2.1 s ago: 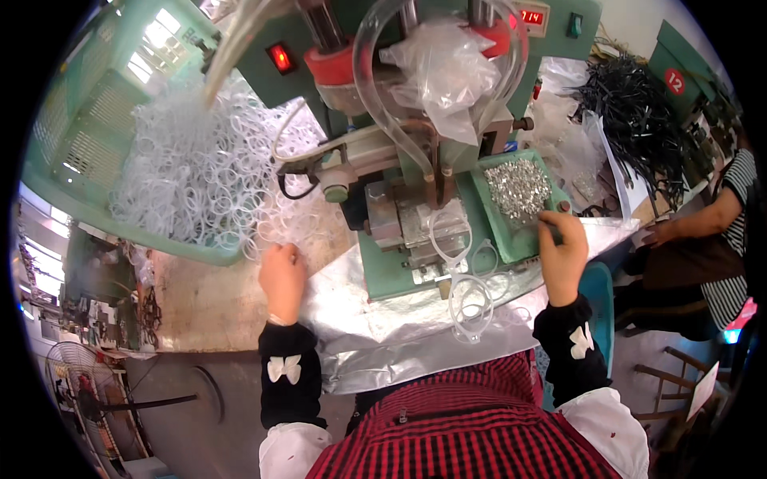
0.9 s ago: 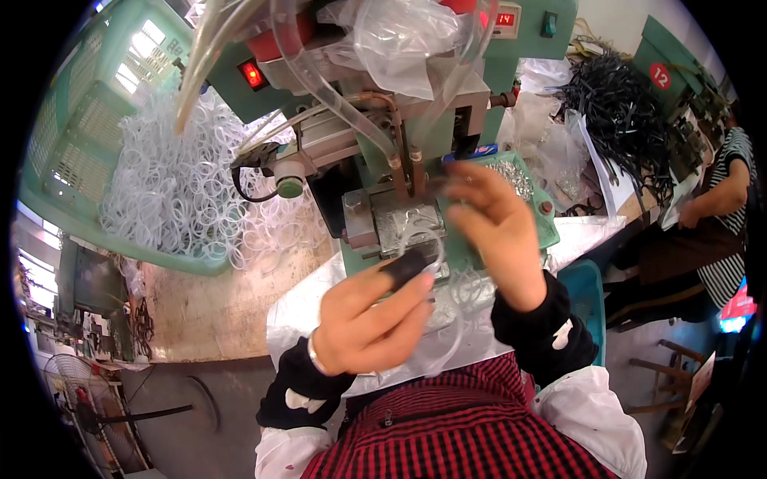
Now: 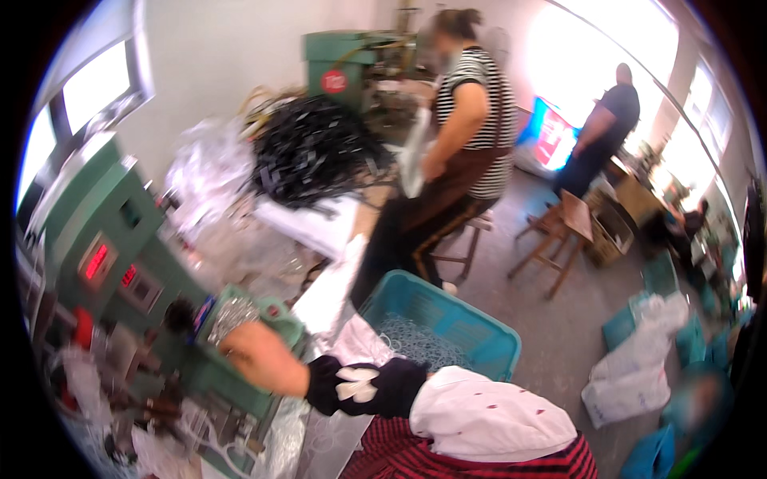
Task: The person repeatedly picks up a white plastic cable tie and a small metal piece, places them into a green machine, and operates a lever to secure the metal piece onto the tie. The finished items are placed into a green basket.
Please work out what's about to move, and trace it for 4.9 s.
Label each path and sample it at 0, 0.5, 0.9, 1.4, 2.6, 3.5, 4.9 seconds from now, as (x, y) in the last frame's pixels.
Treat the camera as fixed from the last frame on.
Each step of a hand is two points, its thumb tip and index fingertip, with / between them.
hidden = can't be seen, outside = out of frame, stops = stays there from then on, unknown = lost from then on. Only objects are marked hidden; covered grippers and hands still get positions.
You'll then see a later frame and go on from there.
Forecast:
clear plastic eyeglass frame: hidden hidden (170, 465) (109, 445) (229, 440) (229, 440) hidden
clear plastic eyeglass frame: hidden hidden hidden hidden hidden (166, 472) (231, 443)
left hand: outside/(159, 478) outside (173, 468)/(176, 457) (123, 459)/(121, 445) outside/(158, 478) (168, 470)/(169, 470) (174, 472)/(169, 468)
right hand: (237, 354)/(230, 347) (292, 345)/(285, 338) (197, 388)/(183, 360) (194, 406)/(177, 367) (251, 337)/(249, 333) (197, 384)/(182, 359) (248, 335)/(245, 331)

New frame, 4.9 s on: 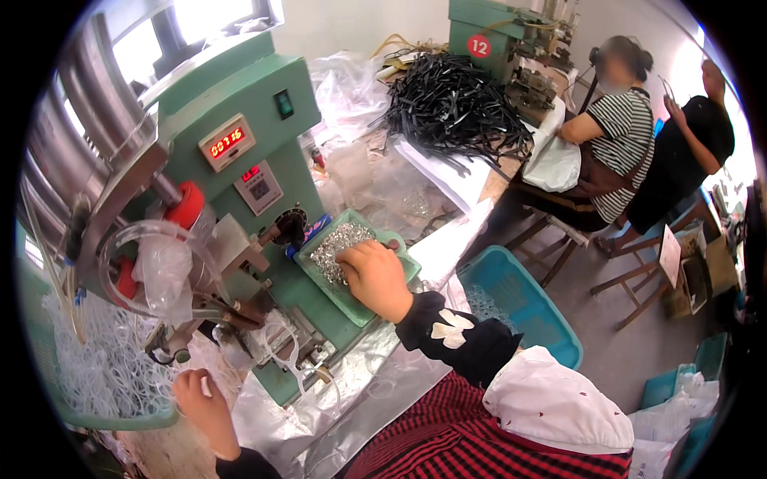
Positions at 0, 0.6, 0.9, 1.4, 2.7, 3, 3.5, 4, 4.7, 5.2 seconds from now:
clear plastic eyeglass frame: hidden hidden (179, 395) (172, 449) (296, 370) (296, 370) (296, 370) (296, 370) hidden hidden
clear plastic eyeglass frame: hidden hidden hidden hidden hidden hidden hidden (194, 384) (304, 363) (308, 349)
left hand: (208, 383)/(204, 378) (164, 384)/(164, 383) (170, 400)/(185, 391) (146, 418)/(159, 407) (203, 380)/(193, 374) (194, 355)/(192, 365) (200, 375)/(202, 379) (193, 376)/(195, 378) (296, 380)/(294, 380) (325, 387)/(316, 380)
right hand: (345, 267)/(343, 262) (348, 275)/(346, 268) (319, 301)/(311, 292) (263, 323)/(253, 289) (341, 264)/(342, 261) (345, 269)/(339, 264) (353, 277)/(350, 270) (277, 304)/(274, 271) (324, 272)/(310, 238) (372, 275)/(374, 272)

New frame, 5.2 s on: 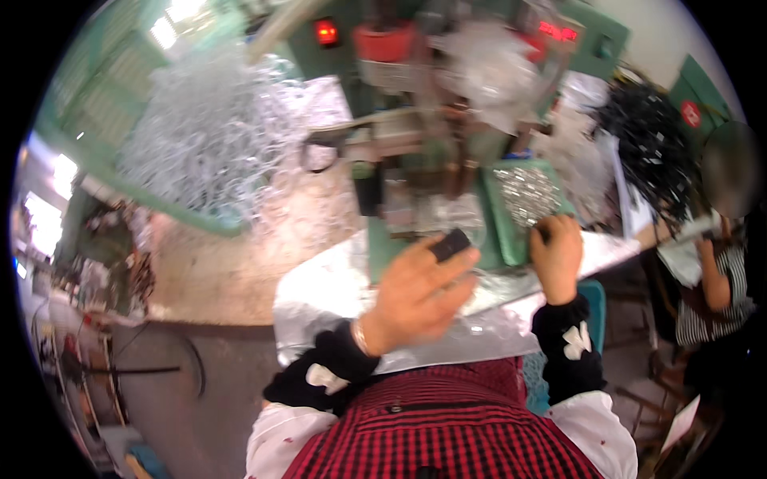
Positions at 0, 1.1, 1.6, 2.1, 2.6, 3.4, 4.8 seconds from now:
clear plastic eyeglass frame: (467, 254) (463, 269) (463, 269) hidden hidden hidden hidden
clear plastic eyeglass frame: hidden hidden (290, 212) (466, 264) (467, 268) (467, 268) hidden
left hand: (454, 298)/(461, 287) (277, 206)/(272, 211) (304, 216)/(299, 201) (451, 274)/(459, 274) (420, 337)/(420, 314) (305, 222)/(301, 220) (462, 322)/(469, 325)
right hand: (538, 231)/(542, 230) (540, 246)/(542, 234) (464, 200)/(476, 166) (546, 198)/(555, 174) (526, 207)/(532, 204) (575, 252)/(577, 243) (563, 223)/(569, 208)

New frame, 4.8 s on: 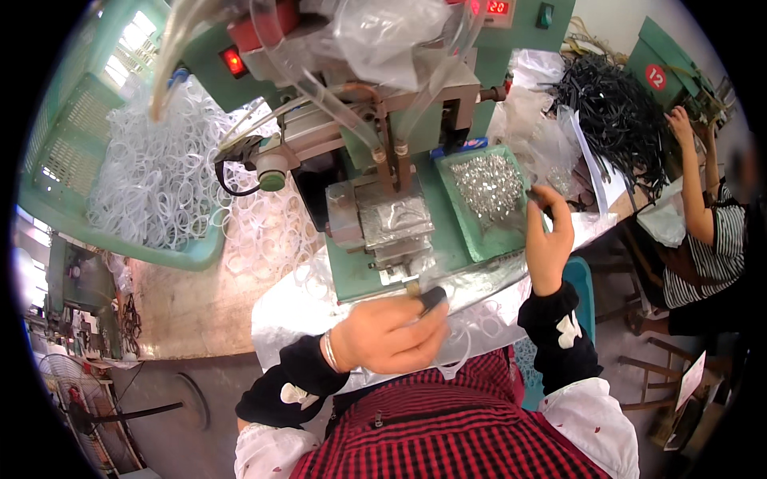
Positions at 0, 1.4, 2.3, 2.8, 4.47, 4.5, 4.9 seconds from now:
clear plastic eyeglass frame: (446, 321) (424, 272) (424, 272) hidden hidden hidden hidden
clear plastic eyeglass frame: hidden hidden (259, 227) (295, 336) (423, 272) stops
left hand: (431, 329)/(437, 333) (251, 236)/(245, 233) (257, 229)/(260, 236) (293, 341)/(281, 323) (243, 235)/(250, 232) (251, 232)/(258, 228) (267, 250)/(278, 246)
right hand: (531, 207)/(535, 191) (494, 196)/(496, 184) (420, 198)/(427, 162) (414, 215)/(424, 164) (498, 238)/(495, 224) (484, 228)/(481, 212) (418, 203)/(433, 163)

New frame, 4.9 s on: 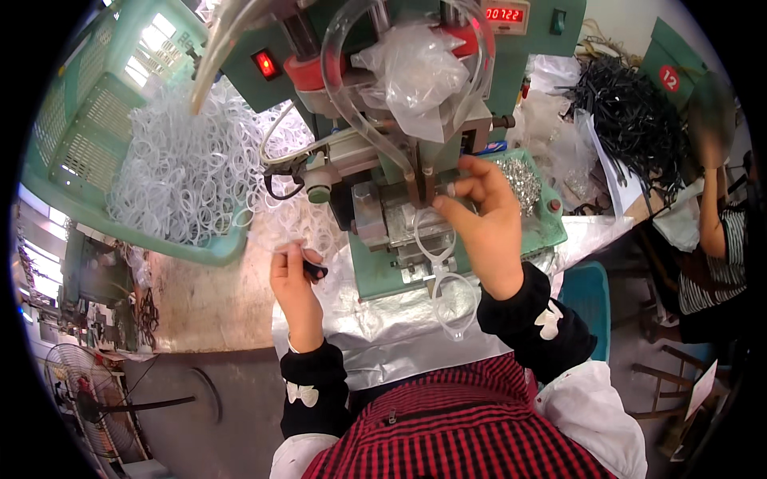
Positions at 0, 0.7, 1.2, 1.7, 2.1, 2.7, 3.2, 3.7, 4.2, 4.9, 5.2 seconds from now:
clear plastic eyeglass frame: (288, 243) (446, 271) (443, 267) (443, 267) (443, 267) (443, 267) hidden hidden hidden hidden hidden
clear plastic eyeglass frame: hidden hidden hidden hidden (258, 207) (283, 175) (450, 273) (442, 264) stops
clear plastic eyeglass frame: hidden hidden hidden hidden hidden hidden hidden hidden hidden (295, 244) (284, 182)
left hand: (292, 246)/(302, 243) (435, 249)/(461, 269) (309, 324)/(311, 316) (279, 222)/(276, 229) (262, 217)/(260, 221) (255, 203)/(248, 185) (439, 277)/(442, 278) (341, 347)/(341, 343) (299, 237)/(306, 226) (297, 250)/(293, 249) (257, 208)/(251, 194)
right hand: (440, 203)/(454, 165) (533, 209)/(539, 186) (522, 202)/(518, 194) (538, 219)/(539, 209) (502, 219)/(499, 204) (428, 202)/(440, 157) (535, 208)/(538, 191) (525, 216)/(526, 209) (533, 220)/(533, 211) (439, 202)/(451, 165) (429, 199)/(440, 160)

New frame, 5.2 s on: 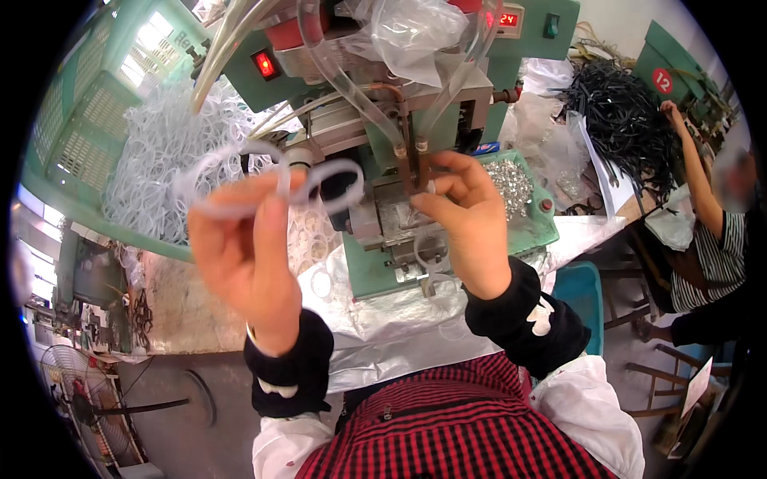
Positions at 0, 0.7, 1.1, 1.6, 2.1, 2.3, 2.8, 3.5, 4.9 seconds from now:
clear plastic eyeglass frame: (282, 182) (437, 265) (437, 268) (437, 268) (437, 268) (437, 268) hidden hidden hidden
clear plastic eyeglass frame: hidden hidden hidden hidden (269, 233) (266, 222) (442, 265) (444, 265) hidden
left hand: (255, 208)/(249, 194) (428, 284)/(435, 277) (282, 286)/(270, 278) (261, 251)/(258, 249) (275, 239)/(274, 236) (270, 232)/(269, 227) (430, 282)/(425, 286) (300, 240)/(288, 241) (292, 259)/(288, 248)
right hand: (422, 200)/(433, 162) (510, 222)/(514, 220) (509, 211)/(510, 200) (554, 245)/(557, 237) (433, 201)/(443, 166) (430, 201)/(439, 166) (512, 200)/(521, 173) (502, 193)/(500, 189) (424, 206)/(433, 162)

